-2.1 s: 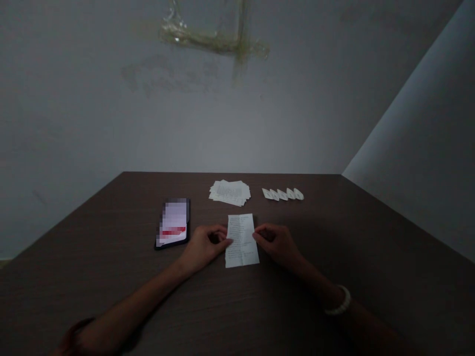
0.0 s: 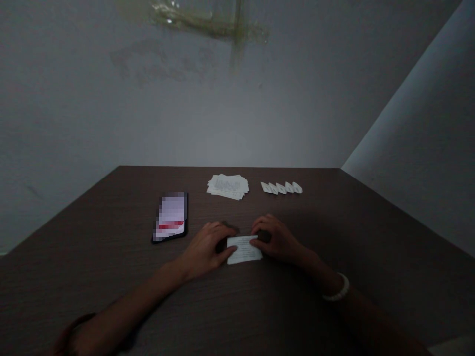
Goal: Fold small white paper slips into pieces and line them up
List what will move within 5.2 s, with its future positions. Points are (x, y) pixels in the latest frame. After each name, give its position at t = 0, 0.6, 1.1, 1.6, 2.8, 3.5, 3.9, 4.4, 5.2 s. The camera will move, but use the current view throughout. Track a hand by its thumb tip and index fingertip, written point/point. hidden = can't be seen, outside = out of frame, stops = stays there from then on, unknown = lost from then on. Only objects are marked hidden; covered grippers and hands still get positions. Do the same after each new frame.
white printed paper slip: (244, 249) (240, 231) (244, 237) (244, 233) (246, 232) (243, 236) (244, 229) (246, 229) (246, 238)
left hand: (235, 248)/(238, 236) (231, 239)/(233, 238) (232, 255)/(242, 250) (234, 233)/(235, 236) (237, 235)/(238, 234) (239, 230)/(240, 235) (239, 234)/(240, 232) (237, 236)/(243, 238) (239, 234)/(240, 234)
right hand: (253, 243)/(253, 238) (253, 228)/(255, 220) (251, 232)/(251, 218) (252, 232)/(254, 217) (252, 230)/(253, 224) (252, 233)/(253, 225) (253, 233)/(253, 230) (254, 235)/(253, 231) (255, 232)/(255, 226)

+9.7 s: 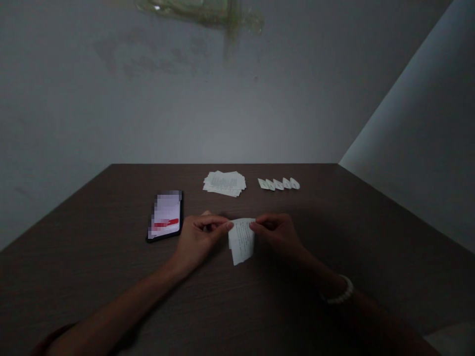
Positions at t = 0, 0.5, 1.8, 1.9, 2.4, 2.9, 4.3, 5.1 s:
white printed paper slip: (241, 239) (240, 234) (227, 228) (227, 229) (227, 227) (227, 227) (228, 224) (235, 228)
left hand: (231, 224)/(232, 227) (231, 228)/(232, 232) (219, 224)/(219, 222) (219, 225)/(219, 222) (219, 230)/(218, 218) (219, 232)/(219, 219) (222, 227)/(223, 231) (226, 218)/(227, 225)
right hand: (250, 227)/(250, 229) (248, 224)/(247, 226) (236, 223)/(235, 218) (236, 223)/(235, 218) (237, 231)/(235, 218) (238, 230)/(235, 219) (239, 232)/(235, 224) (239, 218)/(246, 227)

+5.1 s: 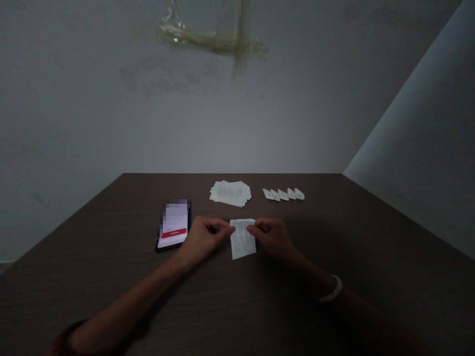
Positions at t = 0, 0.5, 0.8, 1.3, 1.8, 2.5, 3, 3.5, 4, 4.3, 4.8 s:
left hand: (235, 229)/(235, 235) (236, 229)/(236, 235) (236, 229)/(236, 234) (238, 232)/(237, 238) (238, 232)/(237, 238) (238, 234)/(237, 241) (236, 231)/(235, 238) (236, 230)/(236, 235) (232, 228)/(231, 234) (233, 234)/(235, 238) (228, 247)/(234, 252)
right hand: (247, 228)/(253, 238) (247, 230)/(250, 239) (247, 230)/(248, 239) (246, 230)/(248, 236) (248, 229)/(246, 234) (249, 227)/(254, 236) (247, 229)/(253, 238) (246, 232)/(251, 238) (247, 232)/(249, 238) (250, 231)/(250, 230) (251, 242)/(245, 239)

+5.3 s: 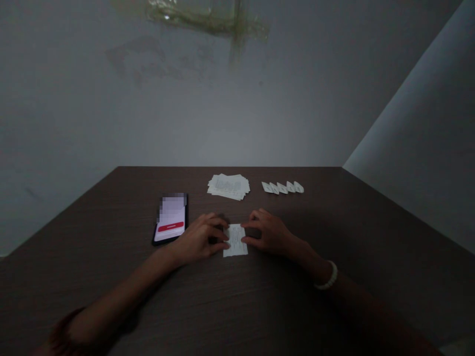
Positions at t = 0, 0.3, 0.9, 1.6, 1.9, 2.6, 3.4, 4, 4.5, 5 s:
left hand: (227, 247)/(229, 242) (227, 248)/(228, 241) (229, 243)/(231, 238) (231, 239)/(226, 242) (230, 239)/(231, 239) (226, 239)/(228, 242) (229, 242)/(233, 237) (227, 243)/(229, 241) (227, 243)/(237, 230) (229, 240)/(241, 227)
right hand: (243, 241)/(242, 226) (244, 242)/(242, 226) (243, 240)/(241, 227) (245, 232)/(238, 227) (241, 231)/(235, 224) (245, 230)/(236, 227) (269, 239)/(253, 237) (242, 238)/(244, 233) stops

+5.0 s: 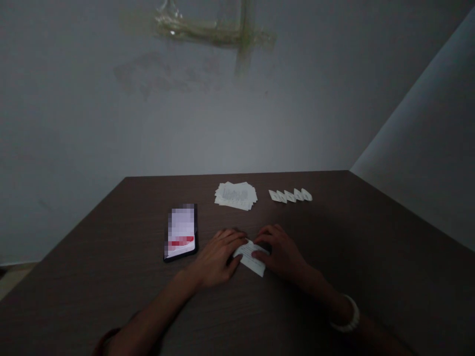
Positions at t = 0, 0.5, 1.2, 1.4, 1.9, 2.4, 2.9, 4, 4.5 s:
white printed paper slip: (252, 257) (252, 257) (253, 257) (251, 246) (251, 244) (251, 248) (253, 250) (252, 261) (251, 263)
left hand: (242, 257)/(253, 242) (243, 256)/(253, 241) (241, 252)/(247, 228) (240, 244)/(240, 230) (243, 244)/(241, 248) (240, 243)/(242, 242) (241, 246)/(246, 250) (245, 250)/(246, 257) (246, 261)/(246, 257)
right hand: (256, 254)/(255, 246) (256, 255)/(255, 245) (258, 247)/(258, 248) (259, 240)/(260, 242) (259, 239)/(261, 240) (261, 241)/(259, 239) (263, 234)/(259, 246) (254, 252)/(254, 253) (255, 256)/(251, 255)

